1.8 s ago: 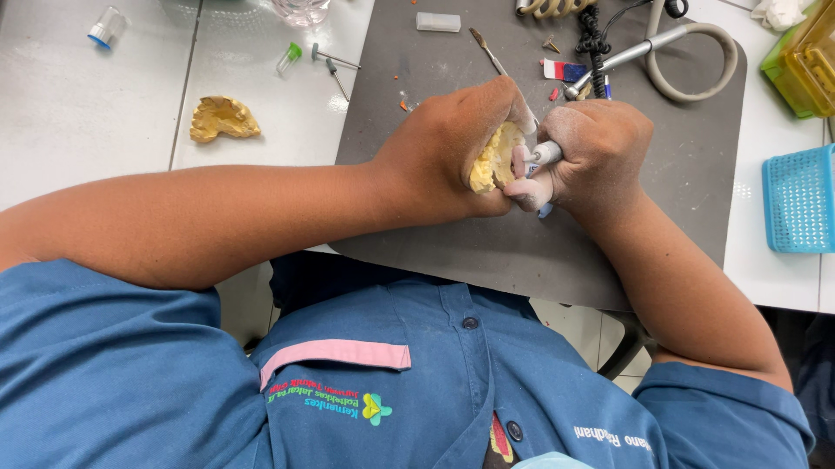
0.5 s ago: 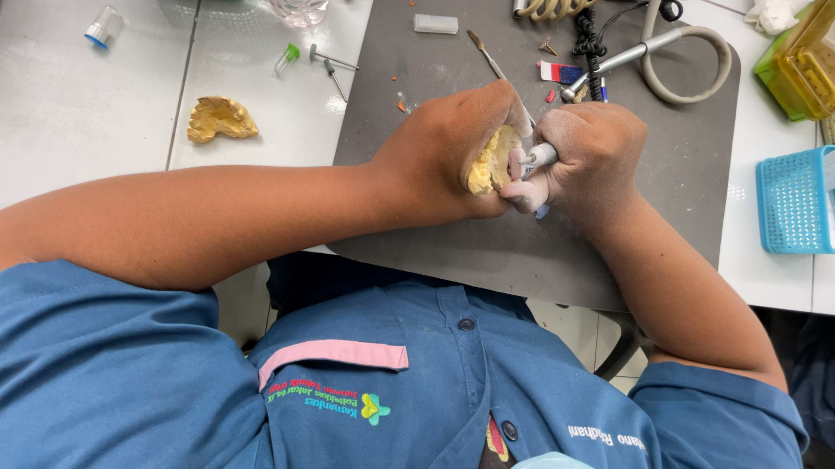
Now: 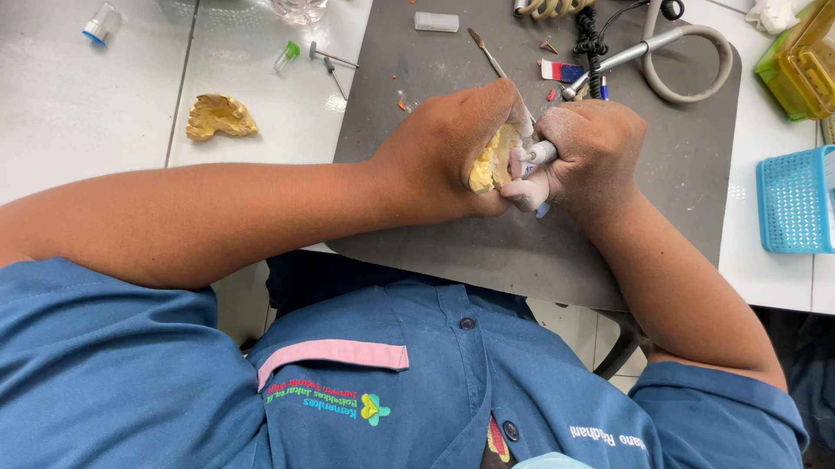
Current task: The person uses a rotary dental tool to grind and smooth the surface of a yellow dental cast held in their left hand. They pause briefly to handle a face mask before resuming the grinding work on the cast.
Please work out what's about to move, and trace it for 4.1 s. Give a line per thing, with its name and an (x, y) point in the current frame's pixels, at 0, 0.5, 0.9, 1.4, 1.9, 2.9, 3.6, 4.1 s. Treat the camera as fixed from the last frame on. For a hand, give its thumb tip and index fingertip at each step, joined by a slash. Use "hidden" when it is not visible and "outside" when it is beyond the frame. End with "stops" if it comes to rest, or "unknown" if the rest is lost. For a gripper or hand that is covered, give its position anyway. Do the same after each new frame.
right hand: (492, 196)/(554, 151) (492, 195)/(553, 153) (493, 188)/(552, 152) (492, 192)/(555, 151) (493, 196)/(555, 150) (493, 186)/(553, 150) (489, 165)/(553, 152) (487, 174)/(548, 146)

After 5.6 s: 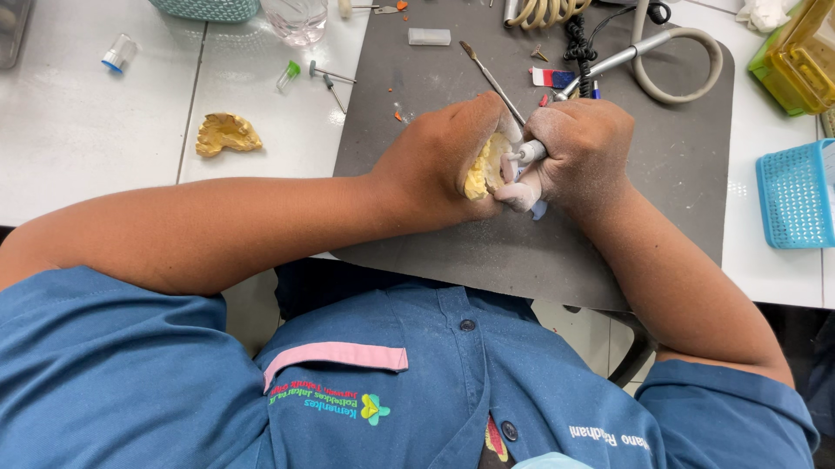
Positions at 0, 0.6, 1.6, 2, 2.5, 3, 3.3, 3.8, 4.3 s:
yellow dental cast with pink patch: (488, 168) (487, 165) (485, 160) (487, 167) (487, 169) (488, 183) (480, 203) (482, 208) (482, 177)
silver rotary dental handpiece: (531, 152) (529, 151) (536, 157) (537, 159) (536, 157) (560, 173) (565, 203) (564, 206) (563, 183)
left hand: (508, 197)/(504, 130) (507, 194)/(503, 134) (516, 193)/(502, 123) (512, 197)/(503, 130) (508, 193)/(496, 133) (521, 205)/(509, 144) (525, 231)/(516, 168) (527, 237)/(519, 182) (515, 219)/(506, 143)
right hand: (481, 189)/(547, 150) (485, 198)/(542, 146) (485, 185)/(546, 152) (486, 190)/(541, 154) (484, 177)/(546, 153) (507, 181)/(557, 159) (514, 210)/(559, 180) (513, 213)/(556, 184) (505, 213)/(558, 181)

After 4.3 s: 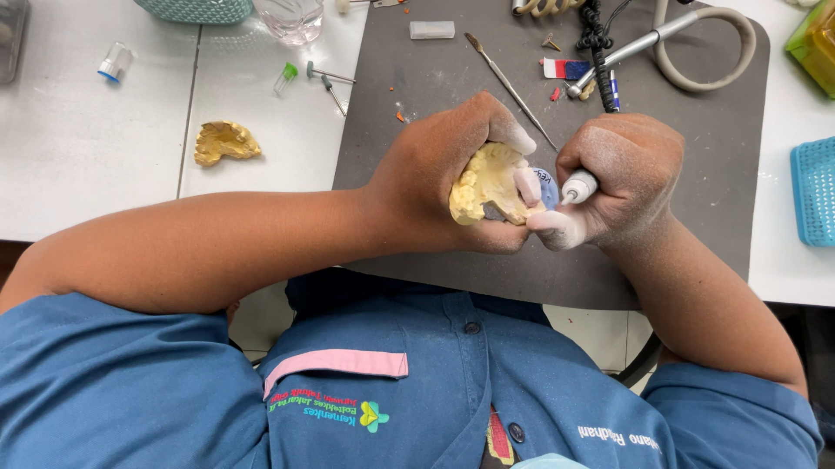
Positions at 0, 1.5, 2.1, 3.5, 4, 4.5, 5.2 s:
yellow dental cast with pink patch: (491, 184) (502, 213) (499, 211) (497, 216) stops
silver rotary dental handpiece: (579, 188) (550, 184) (550, 182) (548, 184) (550, 191) (548, 187) (546, 186)
left hand: (526, 227)/(515, 149) (519, 237)/(516, 169) (518, 233)/(513, 165) (516, 238)/(515, 173) (514, 241)/(514, 177) (513, 242)/(514, 177) (509, 235)/(516, 175)
right hand: (516, 221)/(575, 184) (508, 200)/(566, 181) (504, 214)/(554, 175) (513, 226)/(562, 177) (507, 215)/(562, 183) (503, 233)/(559, 177) (497, 231)/(564, 179)

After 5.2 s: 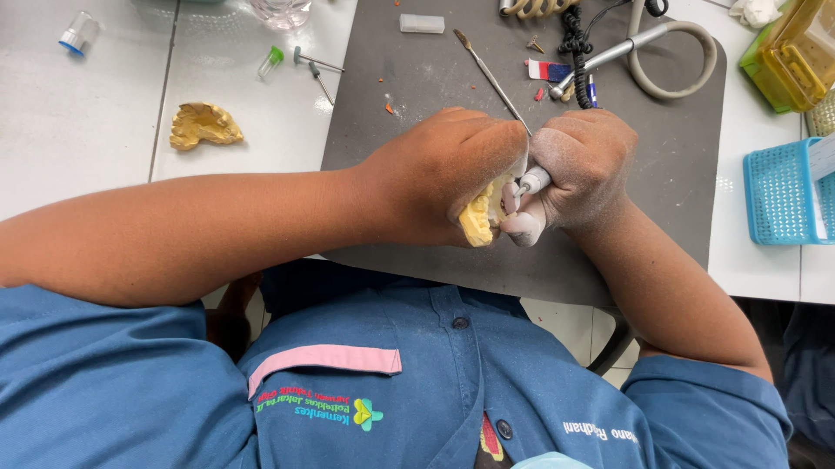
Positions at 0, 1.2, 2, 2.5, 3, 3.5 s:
yellow dental cast with pink patch: (485, 210) (483, 211) (483, 203) (485, 180) (520, 151) (535, 117)
silver rotary dental handpiece: (535, 180) (533, 180) (534, 179) (574, 175) (580, 176) (575, 156)
left hand: (499, 227)/(510, 167) (501, 228)/(508, 176) (497, 226)/(510, 166) (516, 220)/(521, 147) (539, 165)/(567, 124) (512, 151)/(550, 88)
right hand: (488, 222)/(551, 174) (486, 227)/(548, 172) (488, 209)/(544, 169) (510, 212)/(570, 171) (534, 155)/(551, 121) (539, 125)/(579, 89)

